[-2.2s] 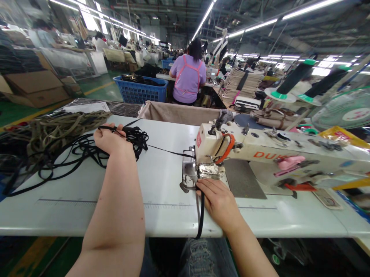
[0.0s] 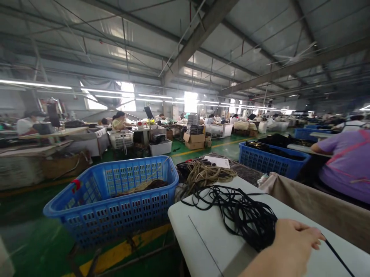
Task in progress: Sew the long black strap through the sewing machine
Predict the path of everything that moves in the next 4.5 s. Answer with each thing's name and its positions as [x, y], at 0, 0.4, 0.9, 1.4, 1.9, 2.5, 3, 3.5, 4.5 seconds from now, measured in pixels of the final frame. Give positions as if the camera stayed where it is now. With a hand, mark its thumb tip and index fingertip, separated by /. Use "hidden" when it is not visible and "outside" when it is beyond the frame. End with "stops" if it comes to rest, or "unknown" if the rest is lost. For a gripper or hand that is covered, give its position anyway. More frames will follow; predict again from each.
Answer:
long black strap: [332, 251] outside [337, 272] [322, 266] outside outside outside outside outside
left hand: [324, 223]/[325, 234] [297, 214]/[301, 222] [278, 200]/[277, 201] [260, 195]/[260, 192] [250, 194]/[251, 188] [245, 199]/[238, 190] [338, 262]/[334, 259] outside [328, 257]/[326, 258]

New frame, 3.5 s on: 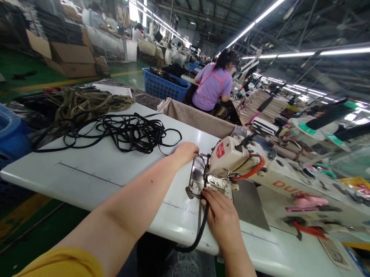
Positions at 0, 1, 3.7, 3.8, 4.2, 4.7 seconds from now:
long black strap: [203, 163] [195, 149] [210, 179] [209, 177] [203, 162] [199, 154]
left hand: [197, 155]/[198, 155] [184, 134]/[183, 136] unknown

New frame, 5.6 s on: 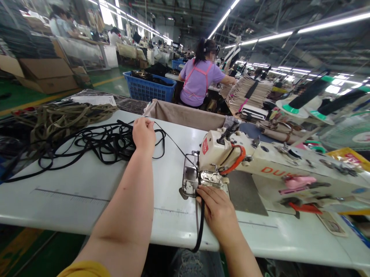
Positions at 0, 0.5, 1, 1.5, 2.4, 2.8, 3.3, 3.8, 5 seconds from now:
long black strap: [176, 145] [176, 150] [173, 152] [194, 158] [195, 159] [194, 153] [192, 145] [184, 141] [172, 152]
left hand: [151, 123]/[151, 125] [133, 118]/[132, 120] unknown

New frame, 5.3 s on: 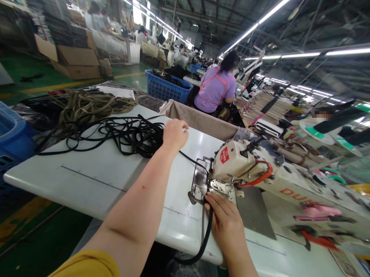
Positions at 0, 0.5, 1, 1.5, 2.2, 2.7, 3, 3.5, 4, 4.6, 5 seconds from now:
long black strap: [190, 158] [207, 172] [203, 163] [199, 156] [188, 146] [188, 157] [189, 163] [193, 164] [207, 184] stops
left hand: [185, 132]/[188, 130] [203, 164]/[202, 164] [197, 146]/[197, 148] [191, 134]/[190, 137] [171, 117]/[171, 119] [165, 121]/[165, 116] [178, 131]/[181, 126] [184, 133]/[186, 131] [197, 169]/[199, 161] [203, 172]/[204, 170] [204, 168]/[202, 169]
right hand: [208, 205]/[205, 196] [208, 204]/[205, 196] [208, 205]/[204, 196] [208, 204]/[204, 196] [208, 204]/[204, 196] [208, 204]/[206, 197] [217, 203]/[212, 198] [228, 213]/[226, 210] outside [212, 214]/[205, 202] [205, 205]/[202, 197]

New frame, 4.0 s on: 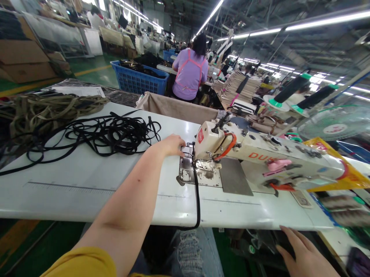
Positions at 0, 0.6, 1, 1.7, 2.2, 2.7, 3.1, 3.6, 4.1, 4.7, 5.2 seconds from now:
long black strap: [194, 165] [194, 165] [194, 165] [194, 159] [191, 150] [183, 142] [177, 137] [173, 139] [174, 143] [194, 159] [190, 152]
left hand: [182, 154]/[184, 147] [189, 156]/[189, 154] [189, 152]/[187, 154] [187, 149]/[187, 150] [183, 137]/[181, 138] [171, 127]/[170, 128] [160, 121]/[159, 123] [142, 113]/[142, 114] [129, 113]/[126, 109] [186, 154]/[188, 152] [181, 142]/[182, 143]
right hand: [278, 240]/[275, 229] [200, 189]/[193, 181] [193, 183]/[189, 177] stops

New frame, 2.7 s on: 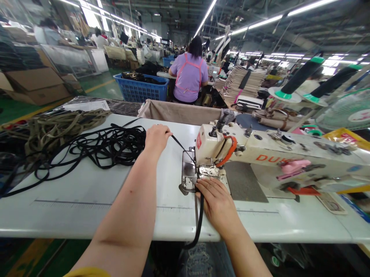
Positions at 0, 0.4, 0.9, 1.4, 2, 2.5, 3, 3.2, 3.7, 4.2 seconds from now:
long black strap: [183, 148] [176, 144] [171, 146] [172, 150] [196, 165] [191, 158] [185, 150] [182, 149] [176, 144] [172, 145]
left hand: [170, 133]/[169, 134] [159, 128]/[158, 130] [140, 122]/[140, 123] [126, 123]/[123, 120] [189, 160]/[190, 157] [182, 148]/[183, 149] [174, 138]/[174, 139] [169, 134]/[170, 135] [157, 126]/[158, 128] [140, 121]/[139, 122]

